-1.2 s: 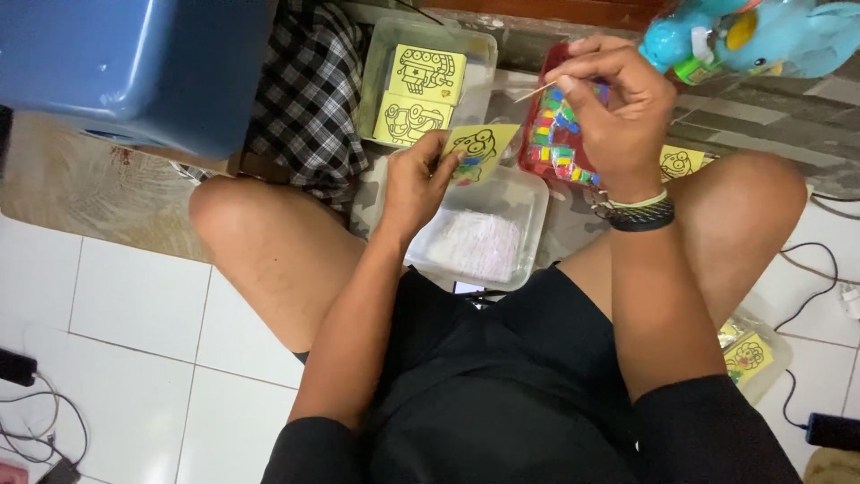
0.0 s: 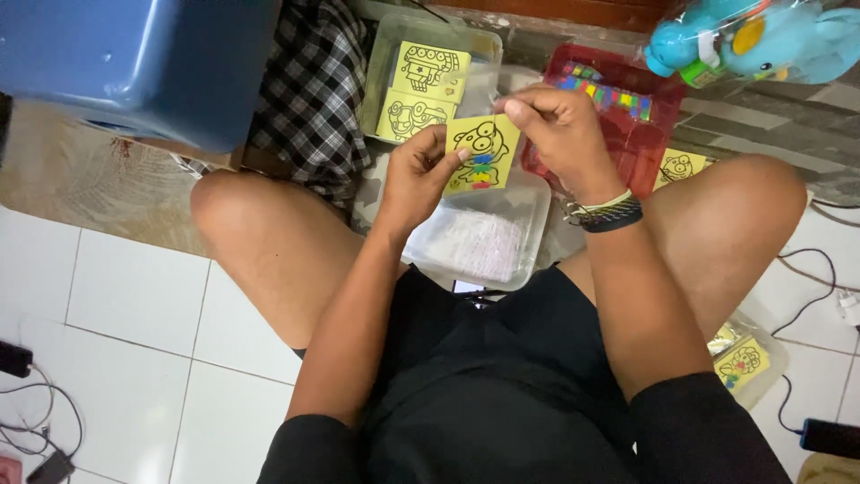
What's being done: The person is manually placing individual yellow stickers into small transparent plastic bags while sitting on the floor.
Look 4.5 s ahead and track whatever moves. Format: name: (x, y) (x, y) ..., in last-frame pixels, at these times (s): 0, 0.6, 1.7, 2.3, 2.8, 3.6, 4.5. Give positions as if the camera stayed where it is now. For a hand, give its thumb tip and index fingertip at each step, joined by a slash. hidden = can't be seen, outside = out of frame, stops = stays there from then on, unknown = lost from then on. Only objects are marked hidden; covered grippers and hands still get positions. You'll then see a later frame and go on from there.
yellow cartoon sticker in clear bag: (480, 153) (469, 157) (466, 156) (467, 137) (504, 106) (829, 425) hidden
left hand: (464, 156)/(465, 138) (453, 140)/(461, 132) (452, 138)/(450, 120) (440, 132)/(442, 133) (451, 138)/(454, 129) (466, 152)/(466, 143) (440, 150)/(438, 138)
right hand: (511, 111)/(497, 107) (493, 131)/(488, 132) (497, 134)/(491, 122) (495, 125)/(499, 103) (540, 102)/(547, 98) (839, 429)/(854, 434) (749, 316)/(744, 305)

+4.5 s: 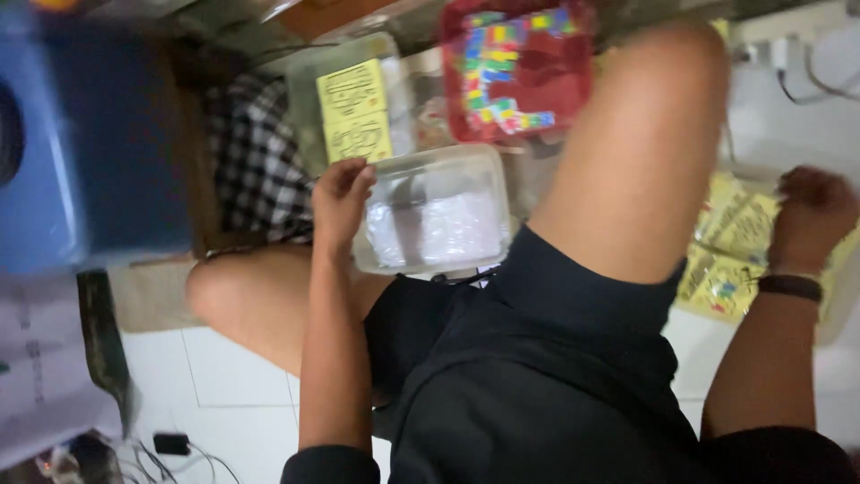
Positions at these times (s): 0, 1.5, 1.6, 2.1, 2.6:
stack of yellow stickers with tank drawing: (352, 91) (352, 91) (344, 91) (306, 68) (357, 136)
left hand: (368, 175)/(365, 164) (243, 154)/(238, 142) (244, 154)/(238, 141) (242, 154)/(237, 141) (255, 157)/(249, 144)
right hand: (802, 190)/(791, 179) (367, 82)/(374, 83) (363, 83)/(368, 83) (330, 70)/(316, 42) (357, 132)/(359, 100)

